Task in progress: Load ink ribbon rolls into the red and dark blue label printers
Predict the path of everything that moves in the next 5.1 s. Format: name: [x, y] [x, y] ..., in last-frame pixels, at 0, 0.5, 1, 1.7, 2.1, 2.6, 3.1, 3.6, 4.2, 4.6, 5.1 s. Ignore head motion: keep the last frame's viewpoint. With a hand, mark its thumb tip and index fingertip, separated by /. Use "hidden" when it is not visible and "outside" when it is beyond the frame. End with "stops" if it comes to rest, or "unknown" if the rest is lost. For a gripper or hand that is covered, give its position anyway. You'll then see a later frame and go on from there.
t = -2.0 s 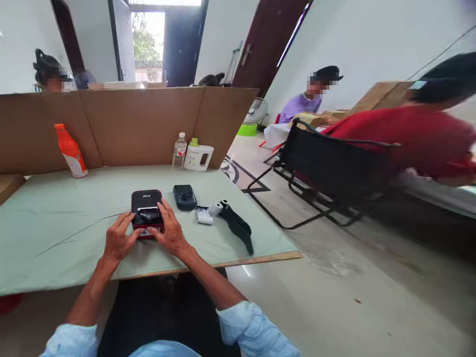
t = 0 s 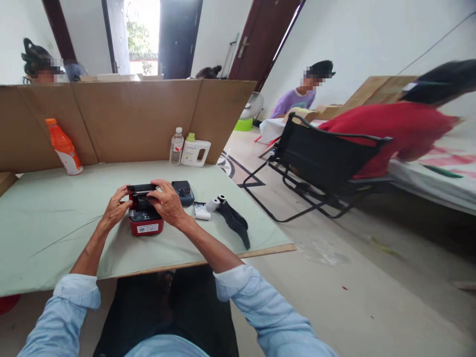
red label printer: [145, 211] [145, 209] [142, 206] [142, 204] [144, 207] [144, 207] [148, 203] [145, 193] stops
thin black ink ribbon roll: hidden [142, 205] [150, 192] [206, 196] [211, 201] [215, 205] [225, 193] [241, 168] [235, 201] [233, 210] [232, 211]
left hand: [131, 202]/[135, 194] [134, 204]/[134, 187] [135, 201]/[134, 186] [135, 200]/[134, 185] [138, 199]/[124, 180] [137, 199]/[128, 175] [160, 181]/[156, 161] [221, 182]/[220, 178] [224, 191]/[223, 188] [215, 201]/[224, 197] [214, 197]/[228, 191]
right hand: [150, 198]/[145, 198] [150, 201]/[145, 202] [154, 188]/[150, 188] [207, 188]/[206, 190] [214, 192]/[215, 194] [218, 196]/[218, 198] [228, 183]/[229, 187] [262, 164]/[260, 164] [247, 207]/[246, 211] [242, 221]/[236, 221] [246, 235]/[242, 220]

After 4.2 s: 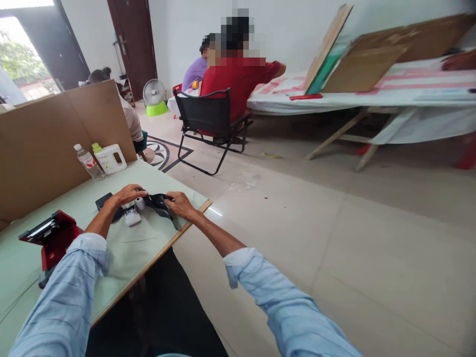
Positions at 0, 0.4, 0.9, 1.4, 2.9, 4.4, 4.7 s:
thin black ink ribbon roll: [155, 201] [154, 212] [153, 218] stops
thick white roll with black ribbon tail: [140, 203] [141, 208] [138, 209] [122, 226] [61, 344] [54, 334] [57, 340]
left hand: [144, 197]/[145, 194] [141, 210]/[149, 201] [134, 210]/[144, 197] [120, 228]/[130, 217] outside/[47, 310] outside/[35, 289] outside/[47, 309]
right hand: [165, 201]/[167, 205] [167, 216]/[164, 219] [173, 228]/[165, 216] [147, 226]/[144, 215] [53, 353]/[75, 341] [51, 333]/[72, 327] [49, 349]/[73, 331]

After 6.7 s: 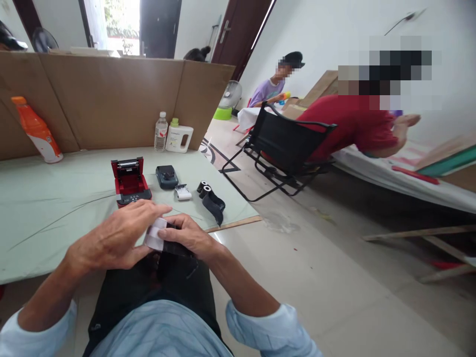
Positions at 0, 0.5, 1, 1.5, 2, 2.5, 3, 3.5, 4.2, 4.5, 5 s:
thick white roll with black ribbon tail: [155, 234] [163, 226] [159, 223] [158, 228] [149, 243] [158, 231] [166, 229] [166, 232] [162, 235] [157, 239] [156, 242]
left hand: [153, 246]/[176, 216] [167, 243]/[156, 196] [162, 236]/[154, 193] [158, 244]/[157, 197] [147, 245]/[174, 217] [163, 251]/[179, 202] [167, 246]/[171, 196] [169, 249]/[180, 199] [151, 248]/[152, 217] [155, 251]/[153, 220] [152, 268]/[153, 219]
right hand: [159, 233]/[156, 237] [171, 217]/[162, 237] [170, 213]/[170, 235] [165, 218]/[168, 239] [152, 232]/[156, 245] [164, 226]/[164, 241] [172, 222]/[164, 240] [173, 226]/[167, 239] [157, 243]/[156, 239] [155, 244]/[154, 236] [152, 247]/[153, 248]

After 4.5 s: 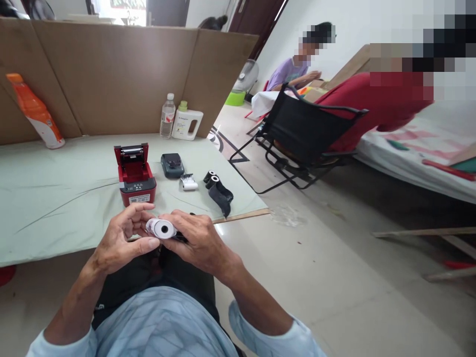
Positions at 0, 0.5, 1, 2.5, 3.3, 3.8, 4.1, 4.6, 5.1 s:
thick white roll with black ribbon tail: [161, 229] [159, 232] [158, 245] [161, 233] [170, 226] [177, 217] [177, 217] [169, 219] [161, 224]
left hand: [158, 242]/[156, 209] [154, 257]/[156, 209] [161, 260]/[166, 216] [162, 249]/[174, 205] [175, 249]/[180, 196] [175, 228]/[166, 188] [175, 226]/[163, 192] [171, 230]/[160, 194] [164, 237]/[161, 197]
right hand: [158, 234]/[157, 226] [154, 237]/[156, 237] [162, 247]/[157, 251] [162, 231]/[162, 244] [177, 223]/[168, 238] [188, 207]/[172, 231] [184, 206]/[165, 225] [178, 210]/[164, 232] [170, 218]/[159, 238]

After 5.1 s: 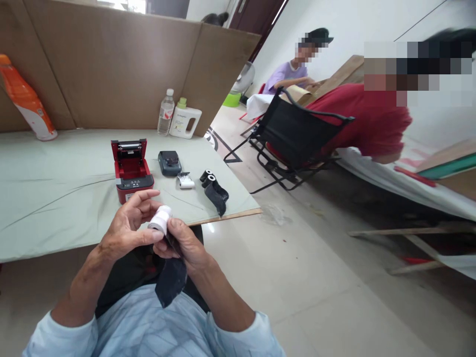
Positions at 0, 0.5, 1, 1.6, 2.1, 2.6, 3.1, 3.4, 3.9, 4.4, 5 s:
thick white roll with black ribbon tail: [160, 222] [154, 230] [168, 241] [170, 239] [172, 246] [162, 248] [158, 253] [156, 251] [156, 252] [159, 254] [161, 253]
left hand: [163, 237]/[160, 195] [150, 246]/[176, 211] [172, 271]/[167, 205] [163, 251]/[184, 212] [170, 260]/[168, 214] [164, 262]/[169, 237] [162, 255]/[163, 248] [164, 255]/[157, 250] [173, 263]/[153, 245] [173, 263]/[159, 247] [167, 259]/[167, 244]
right hand: [170, 217]/[158, 237] [157, 231]/[154, 241] [176, 245]/[163, 246] [173, 244]/[171, 246] [175, 252]/[173, 254] [172, 256]/[173, 263] [183, 253]/[177, 264] [183, 258]/[176, 264] [178, 269]/[165, 267] [176, 263]/[169, 264] [177, 251]/[170, 259]

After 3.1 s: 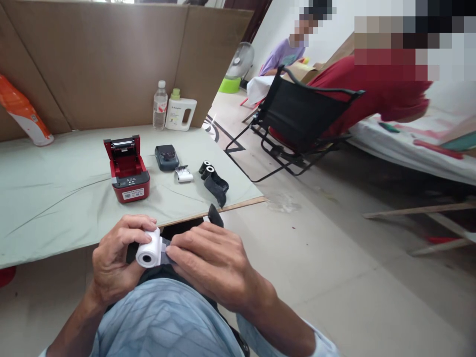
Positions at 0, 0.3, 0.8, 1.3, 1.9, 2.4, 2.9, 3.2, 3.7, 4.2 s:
thick white roll with black ribbon tail: [150, 250] [147, 248] [147, 249] [150, 251] [154, 250] [158, 242] [157, 246] [159, 242] [159, 242] [154, 234]
left hand: [155, 251]/[154, 245] [156, 251]/[148, 247] [164, 259]/[144, 242] [164, 259]/[149, 244] [161, 255]/[159, 240] [163, 269]/[158, 223] [154, 256]/[173, 221] [154, 256]/[173, 215] [165, 271]/[157, 215] [157, 255]/[158, 205]
right hand: [174, 249]/[169, 259] [174, 253]/[167, 259] [169, 265]/[156, 264] [168, 259]/[160, 260] [170, 247]/[163, 255] [163, 245]/[155, 243] [159, 245]/[156, 249] [162, 241]/[156, 245] [167, 242]/[156, 245] [158, 231]/[155, 244]

